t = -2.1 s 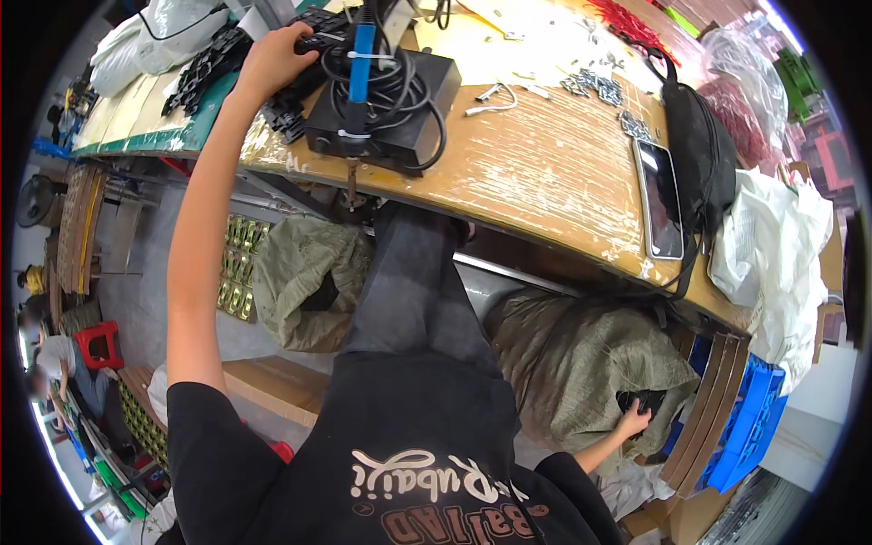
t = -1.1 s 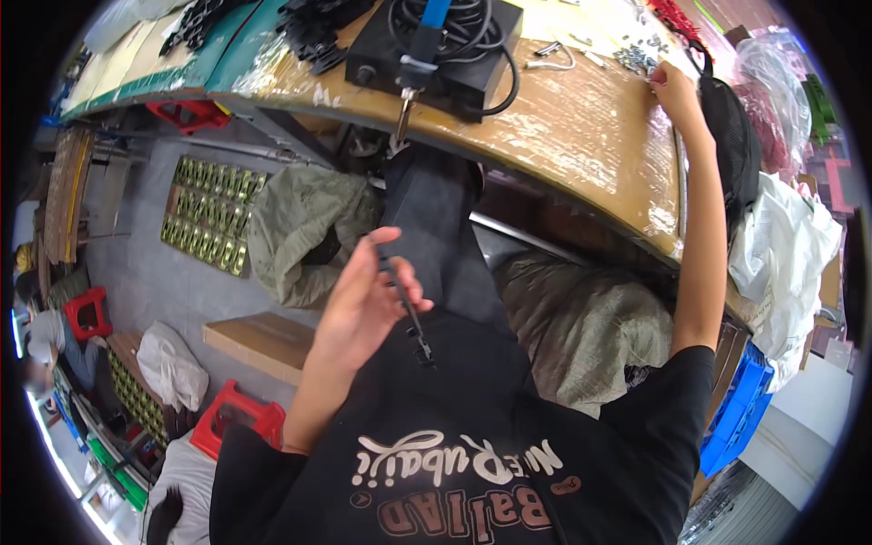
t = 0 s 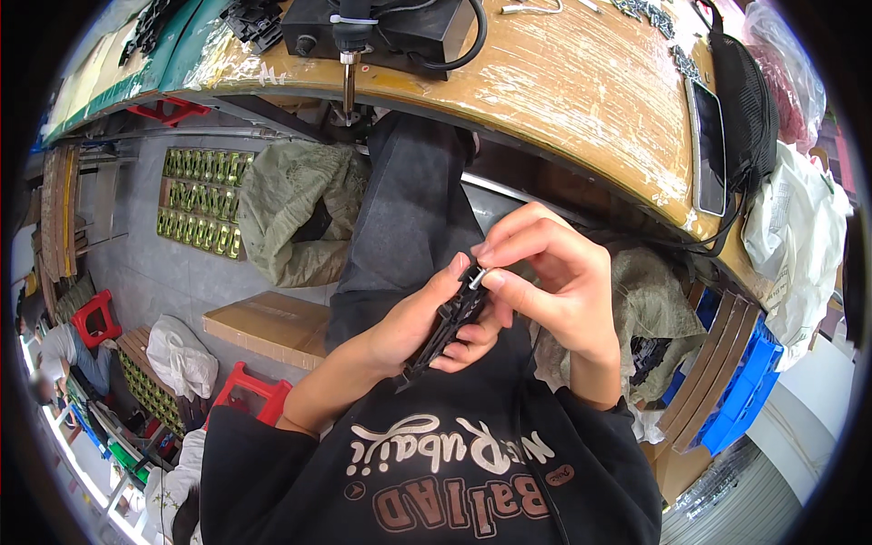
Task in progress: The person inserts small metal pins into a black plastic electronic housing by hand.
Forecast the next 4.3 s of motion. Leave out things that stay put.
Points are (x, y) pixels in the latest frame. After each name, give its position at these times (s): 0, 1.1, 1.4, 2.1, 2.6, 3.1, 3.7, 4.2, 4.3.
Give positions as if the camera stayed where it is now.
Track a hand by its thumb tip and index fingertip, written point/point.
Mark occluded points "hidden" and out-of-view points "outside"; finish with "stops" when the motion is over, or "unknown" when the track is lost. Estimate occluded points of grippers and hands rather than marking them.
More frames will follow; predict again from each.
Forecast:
black plastic housing: (444, 324) (363, 210) (369, 204) (365, 196) (369, 192) (659, 306) (646, 350) (638, 349) (638, 349)
left hand: (449, 243)/(502, 327) (367, 170)/(356, 158) (373, 164)/(361, 152) (372, 157)/(362, 139) (371, 161)/(361, 137) (235, 20)/outside outside unknown
right hand: (491, 282)/(488, 268) (385, 248)/(394, 215) (385, 245)/(398, 210) (380, 235)/(393, 203) (393, 231)/(405, 202) (656, 321)/(660, 319) (634, 354)/(637, 360) (623, 368)/(626, 371) (622, 373)/(626, 374)

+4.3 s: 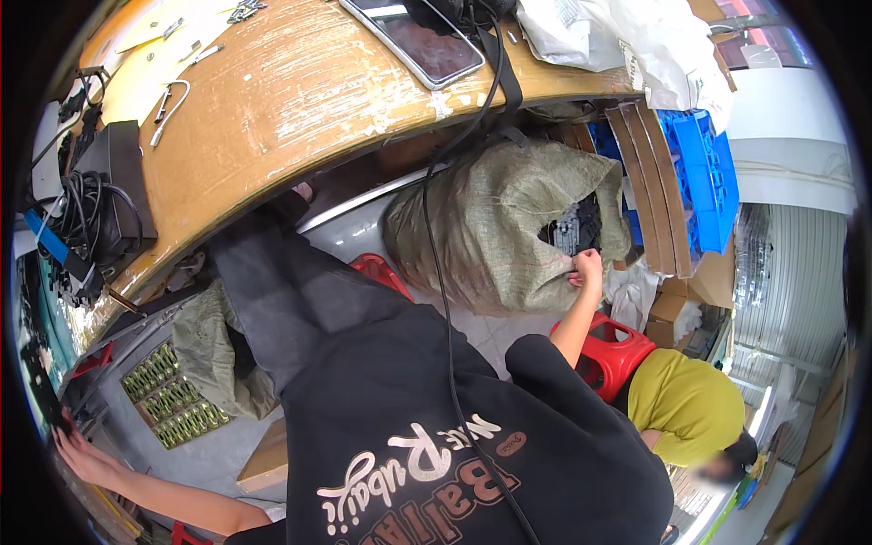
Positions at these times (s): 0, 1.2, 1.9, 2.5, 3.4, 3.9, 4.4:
black plastic housing: hidden (301, 376) (272, 330) (313, 349) stops
small metal pin: hidden hidden (286, 251) (309, 253) (308, 301) (306, 301) (297, 306)
left hand: (62, 432)/(57, 419) (286, 371)/(262, 337) (265, 333)/(249, 314) (323, 394)/(311, 391) (314, 394)/(308, 397) (316, 399)/(306, 397) (313, 406)/(302, 406)
right hand: (573, 259)/(578, 257) (260, 21)/(268, 11) (296, 254)/(282, 244) (315, 254)/(306, 245) (319, 293)/(313, 281) (316, 297)/(310, 280) (306, 300)/(293, 283)

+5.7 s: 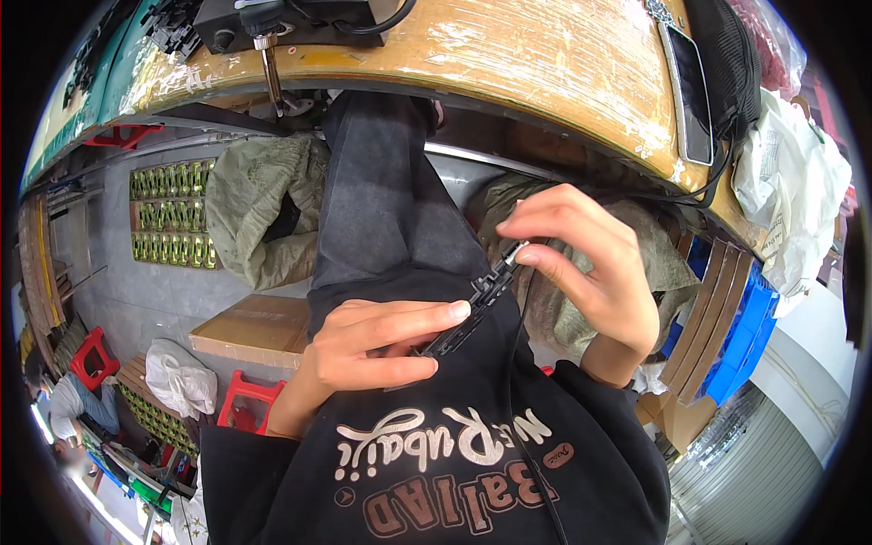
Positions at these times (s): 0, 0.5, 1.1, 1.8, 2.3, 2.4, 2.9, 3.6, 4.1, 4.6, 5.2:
black plastic housing: (474, 304) (396, 304) (321, 212) (315, 196) (313, 187) (313, 187) (334, 191) (642, 326) hidden hidden hidden
small metal pin: (516, 252) (454, 237) hidden hidden hidden hidden hidden hidden hidden hidden hidden
left hand: (428, 351)/(430, 357) (400, 253)/(440, 237) (327, 173)/(308, 159) (322, 153)/(304, 137) (319, 145)/(301, 126) (317, 145)/(299, 127) (346, 153)/(328, 135) (273, 196)/(271, 180) (138, 175)/(131, 164) (170, 17)/outside unknown
right hand: (523, 254)/(523, 231) (457, 233)/(452, 223) (344, 221)/(350, 196) (336, 216)/(359, 200) (331, 208)/(354, 192) (332, 207)/(355, 192) (357, 213)/(377, 199) (644, 327)/(643, 334) (686, 216)/(695, 208) (649, 26)/(644, 11) (645, 5)/outside

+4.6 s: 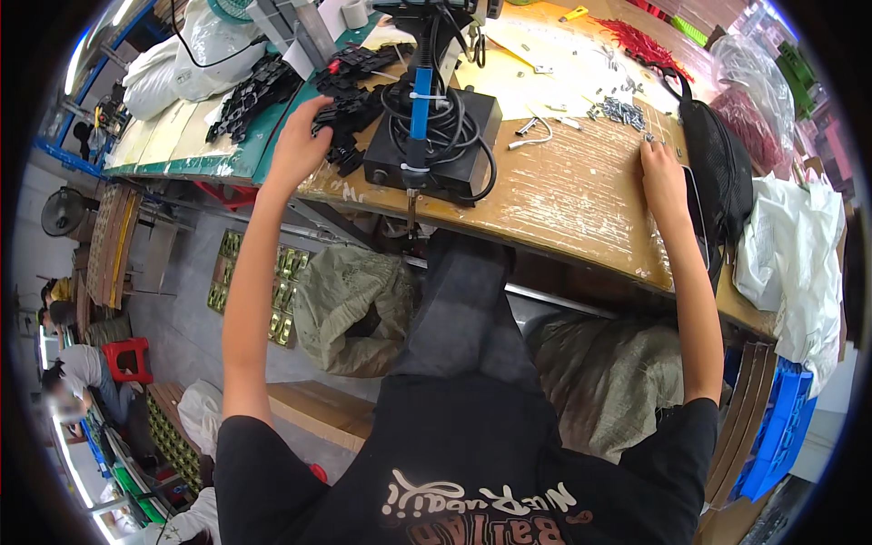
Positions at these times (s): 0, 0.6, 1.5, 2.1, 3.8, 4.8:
black plastic housing: hidden (309, 84) (488, 330) (506, 343) (427, 315) (418, 292)
small metal pin: hidden (637, 145) (610, 206) (531, 318) hidden hidden
left hand: (325, 129)/(327, 97) (309, 92)/(301, 81) (476, 330)/(471, 295) (522, 342)/(508, 331) (430, 293)/(427, 277) (422, 262)/(414, 251)
right hand: (653, 162)/(648, 150) (646, 145)/(642, 139) (615, 209)/(615, 203) (537, 327)/(543, 314) (448, 303)/(449, 278) (432, 312)/(438, 293)

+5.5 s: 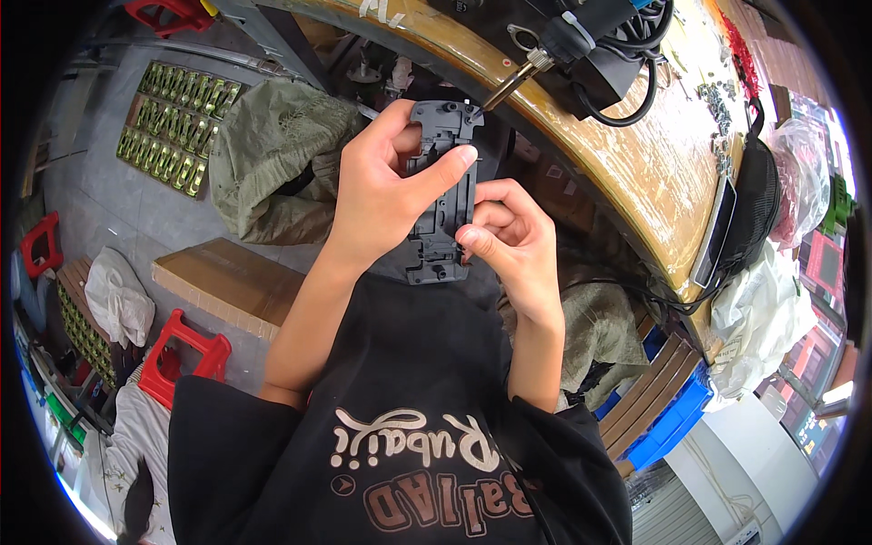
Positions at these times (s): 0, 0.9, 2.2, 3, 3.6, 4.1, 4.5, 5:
black plastic housing: (441, 192) (489, 240) hidden hidden hidden hidden hidden hidden
black plastic housing: hidden hidden hidden (469, 304) (519, 298) (521, 294) (511, 300) (516, 335)
small metal pin: hidden hidden hidden hidden (665, 270) (601, 304) (583, 302) (587, 320)
right hand: (458, 232)/(465, 199) (503, 257)/(514, 236) (628, 381)/(630, 385) (708, 141)/(711, 142) (664, 273)/(676, 265) (594, 318)/(615, 313) (581, 308)/(601, 304) (580, 323)/(596, 325)

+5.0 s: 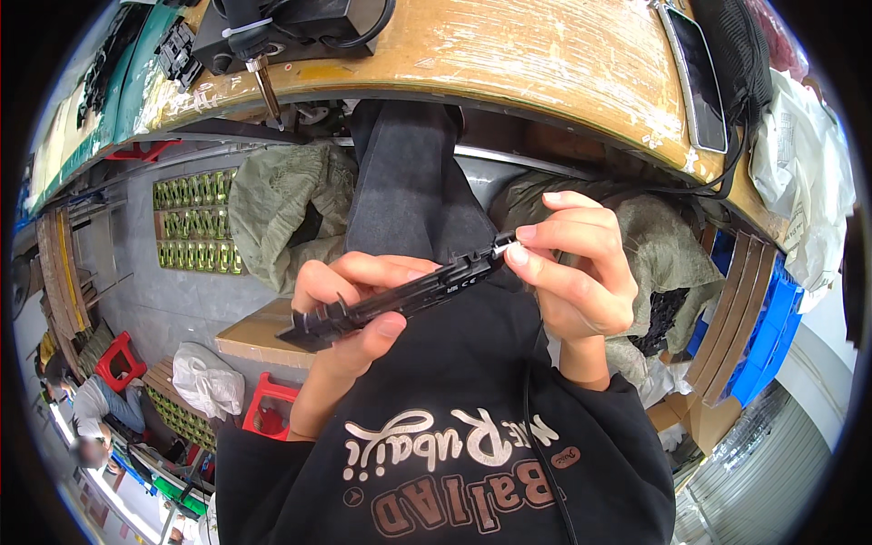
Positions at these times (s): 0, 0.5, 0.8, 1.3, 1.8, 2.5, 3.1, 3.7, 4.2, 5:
black plastic housing: (402, 296) (400, 304) (374, 294) (332, 239) (322, 208) (318, 203) (313, 193) (578, 235) (659, 311) hidden
black plastic housing: (177, 52) (177, 52) (177, 52) hidden hidden hidden hidden hidden (136, 80) (259, 267)
left hand: (398, 320)/(347, 301) (399, 347)/(345, 301) (385, 239)/(385, 219) (328, 202)/(322, 178) (317, 168)/(309, 146) (311, 164)/(306, 142) (310, 160)/(301, 135) (130, 104)/(124, 83) (139, 79)/(131, 66) (233, 261)/(267, 205)
right hand: (507, 255)/(512, 251) (490, 252)/(498, 230) (464, 249)/(470, 228) (375, 214)/(369, 185) (359, 254)/(357, 226) (358, 246)/(356, 220) (355, 238)/(350, 210) (590, 262)/(593, 249) (658, 323)/(663, 329) outside

